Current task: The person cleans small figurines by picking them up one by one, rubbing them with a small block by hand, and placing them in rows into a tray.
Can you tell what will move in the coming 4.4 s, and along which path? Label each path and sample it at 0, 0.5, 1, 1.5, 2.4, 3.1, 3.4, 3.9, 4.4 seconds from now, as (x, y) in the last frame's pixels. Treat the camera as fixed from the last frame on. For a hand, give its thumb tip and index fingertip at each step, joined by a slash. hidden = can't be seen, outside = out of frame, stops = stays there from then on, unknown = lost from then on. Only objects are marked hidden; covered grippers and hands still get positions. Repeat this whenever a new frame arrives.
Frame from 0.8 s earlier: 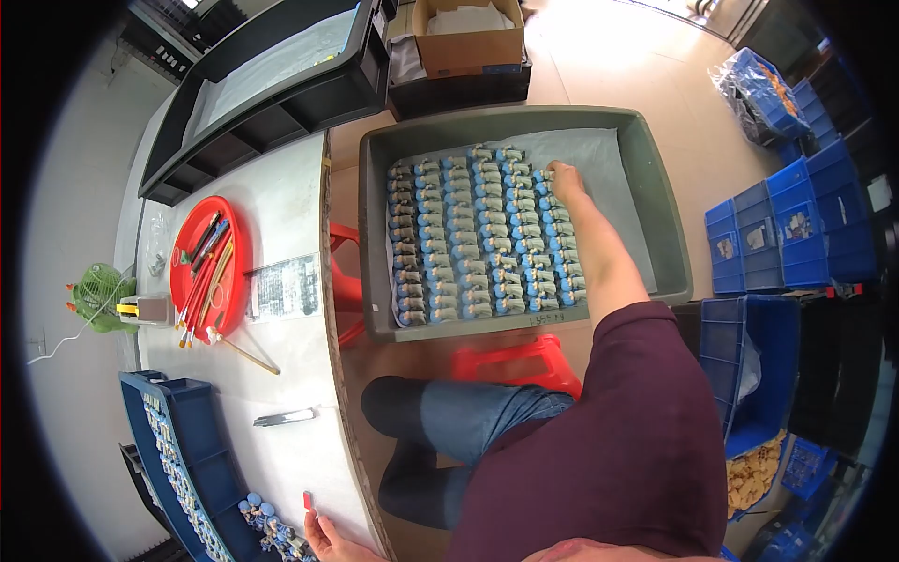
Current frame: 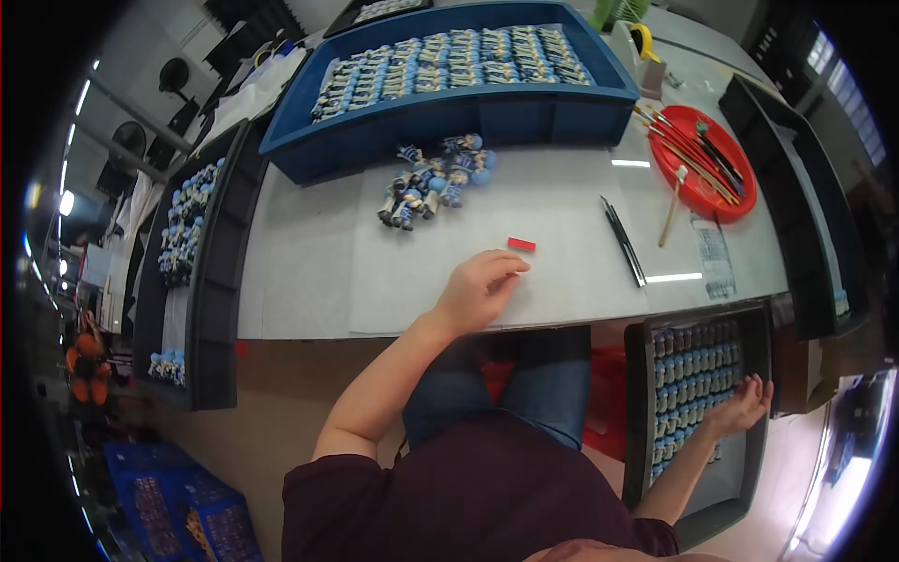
blue-haired figurine: (410, 153) (410, 153) (404, 153) (421, 137) (478, 153) (486, 169) (506, 222) (512, 228) (504, 226)
small red block: (521, 244) (521, 244) (521, 244) (521, 244) (521, 244) (546, 237) (560, 235) (584, 233) (584, 233)
left hand: (512, 277)/(522, 267) (384, 195)/(386, 178) (425, 152)/(402, 162) (423, 142)/(407, 124) (484, 162)/(474, 142) (498, 183)/(493, 154) (518, 244)/(524, 204) (503, 222)/(512, 197) (484, 197)/(509, 195)
right hand: (757, 386)/(769, 381) (506, 267)/(502, 244) (527, 261)/(531, 243) (529, 260)/(530, 245) (515, 264)/(528, 227) (545, 248)/(550, 233) (558, 229)/(558, 207) (530, 242)/(532, 227) (530, 244)/(522, 232)

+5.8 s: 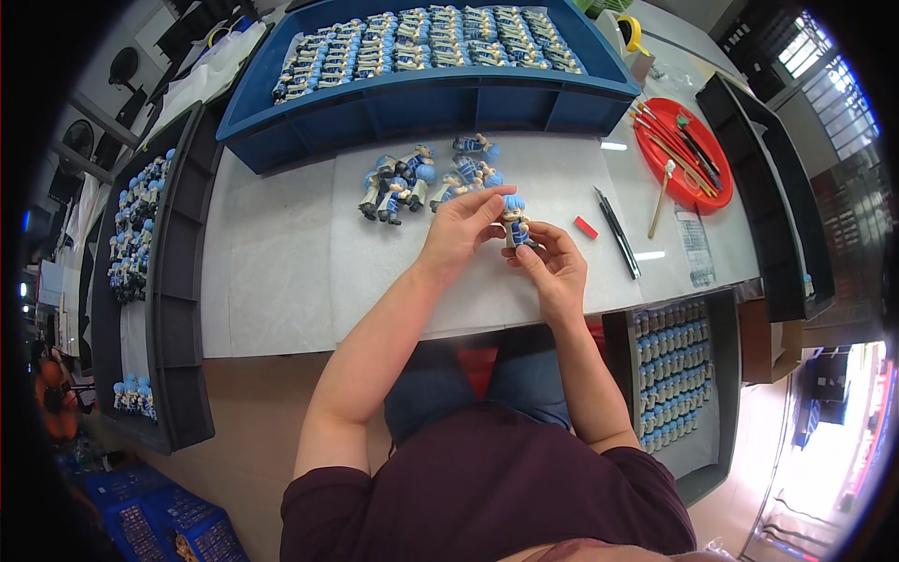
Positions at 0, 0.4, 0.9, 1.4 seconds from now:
left hand: (499, 197)/(514, 190) (512, 211)/(517, 198) (511, 225)/(519, 192) (510, 228)/(519, 189)
right hand: (520, 249)/(526, 225) (525, 251)/(546, 222) (528, 248)/(555, 213) (527, 249)/(553, 215)

